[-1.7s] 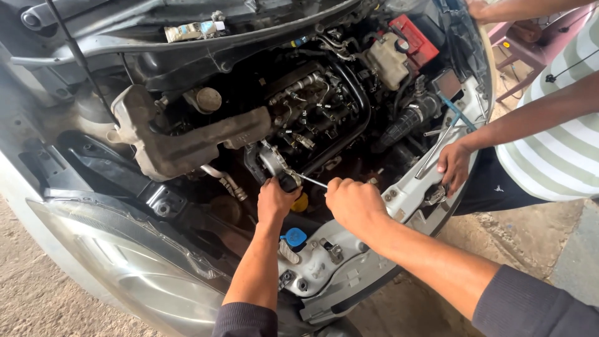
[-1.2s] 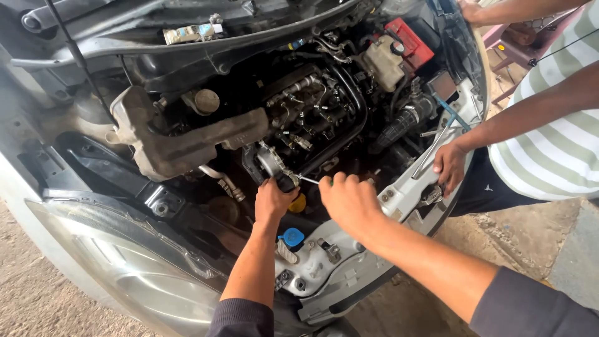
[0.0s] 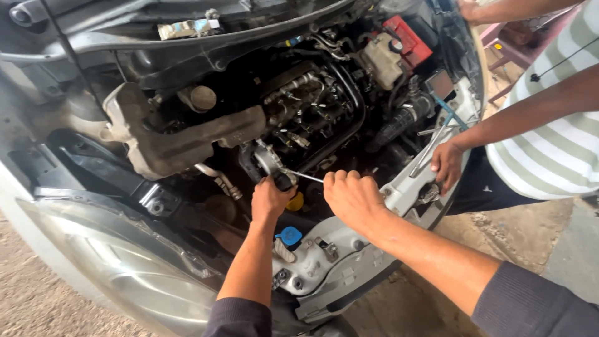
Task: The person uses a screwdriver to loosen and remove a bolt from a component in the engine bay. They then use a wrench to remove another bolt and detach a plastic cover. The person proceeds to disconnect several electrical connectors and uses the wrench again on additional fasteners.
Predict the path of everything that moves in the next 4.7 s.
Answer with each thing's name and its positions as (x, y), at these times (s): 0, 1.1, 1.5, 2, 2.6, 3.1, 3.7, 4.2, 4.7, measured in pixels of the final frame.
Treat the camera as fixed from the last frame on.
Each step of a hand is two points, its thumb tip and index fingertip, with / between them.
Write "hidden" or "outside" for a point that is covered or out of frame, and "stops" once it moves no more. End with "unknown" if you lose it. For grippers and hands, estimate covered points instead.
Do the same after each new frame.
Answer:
right hand: (343, 189)/(343, 187) (337, 189)/(339, 185) (325, 184)/(338, 201) (329, 194)/(340, 193) (328, 194)/(340, 192) (329, 195)/(340, 194) (328, 195)/(340, 194) (335, 194)/(339, 187) (327, 184)/(338, 197)

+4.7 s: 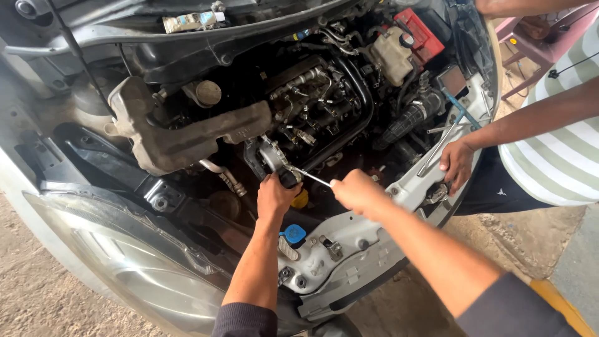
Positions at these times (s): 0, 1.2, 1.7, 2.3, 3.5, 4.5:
right hand: (333, 183)/(345, 196) (346, 192)/(348, 183) (334, 196)/(347, 185) (334, 182)/(343, 198) (346, 194)/(345, 186) (348, 197)/(340, 179)

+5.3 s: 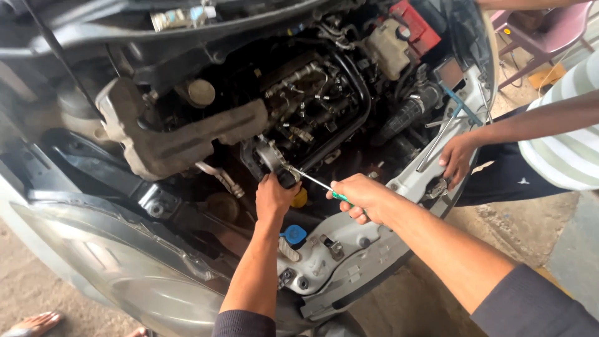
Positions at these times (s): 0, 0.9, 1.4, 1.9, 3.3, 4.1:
left hand: (300, 182)/(278, 177) (300, 182)/(278, 177) (299, 180)/(277, 175) (300, 181)/(277, 177) (295, 181)/(277, 187) (297, 182)/(279, 189)
right hand: (334, 184)/(330, 198) (334, 190)/(341, 185) (333, 182)/(330, 199) (332, 194)/(344, 192) stops

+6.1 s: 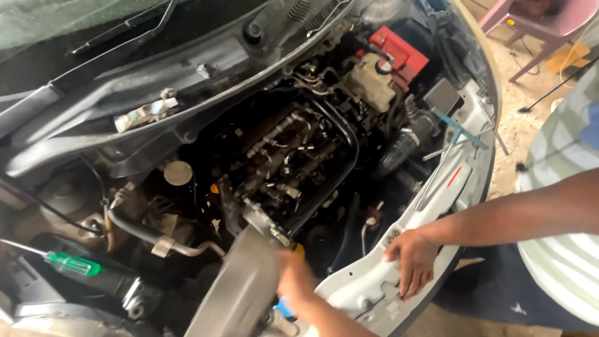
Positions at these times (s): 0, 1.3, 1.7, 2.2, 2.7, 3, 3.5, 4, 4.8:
dusty L-shaped plastic engine cover: (239, 286) (297, 179) (291, 177) (297, 164) (298, 169) (297, 174) (295, 180) (295, 184) (288, 183)
blue T-handle socket wrench: (453, 142) (453, 142) (453, 142) (453, 142) (453, 142) (453, 142) (453, 142) (453, 142) (439, 125)
left hand: (172, 302)/(168, 295) (274, 181)/(269, 206) (267, 191)/(262, 210) unknown
right hand: (399, 198)/(386, 196) (330, 166)/(310, 139) (323, 158)/(308, 138) (268, 208)/(258, 183) (268, 210)/(258, 189) (263, 161)/(260, 153) (262, 165)/(258, 160) (259, 166)/(255, 161) (423, 123)/(429, 119)

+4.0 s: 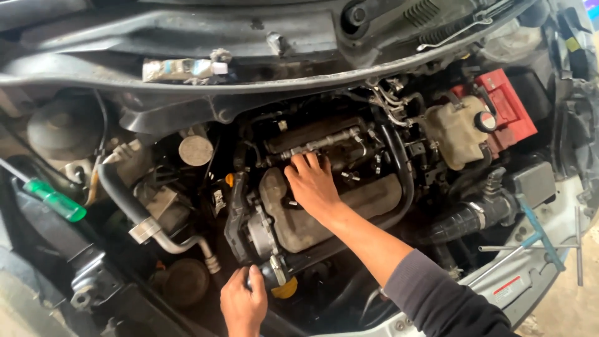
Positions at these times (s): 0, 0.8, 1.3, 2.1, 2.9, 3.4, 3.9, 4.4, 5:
blue T-handle socket wrench: (524, 245) (514, 233) (551, 253) (358, 141) (327, 140) (325, 132) (307, 126) (310, 139) (313, 131)
left hand: (255, 267)/(255, 275) (241, 272)/(239, 271) (248, 269)/(248, 274) (254, 262)/(252, 268) (255, 262)/(253, 266) (257, 263)/(256, 269) (254, 264)/(256, 268) stops
right hand: (294, 181)/(293, 174) (502, 226)/(510, 224) (545, 248)/(540, 252) (398, 110)/(357, 145) (315, 103)/(314, 123) (374, 94)/(320, 90) (289, 134)/(308, 106) (339, 128)/(306, 113) (336, 123)/(303, 111)

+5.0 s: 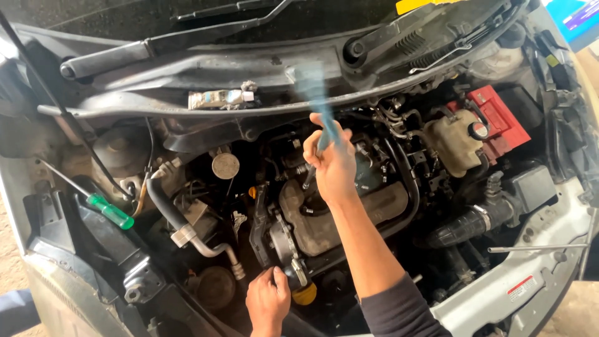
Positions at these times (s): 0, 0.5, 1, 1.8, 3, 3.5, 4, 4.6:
blue T-handle socket wrench: (323, 141) (328, 140) (327, 138) (329, 145) (428, 126) (407, 122) (400, 141) (423, 122)
right hand: (341, 131)/(314, 124) (344, 134)/(320, 134) (332, 132)/(320, 125) (347, 135)/(322, 148) (446, 129)/(417, 127) (414, 120)/(410, 102) (400, 138)/(378, 130) (422, 121)/(425, 112)

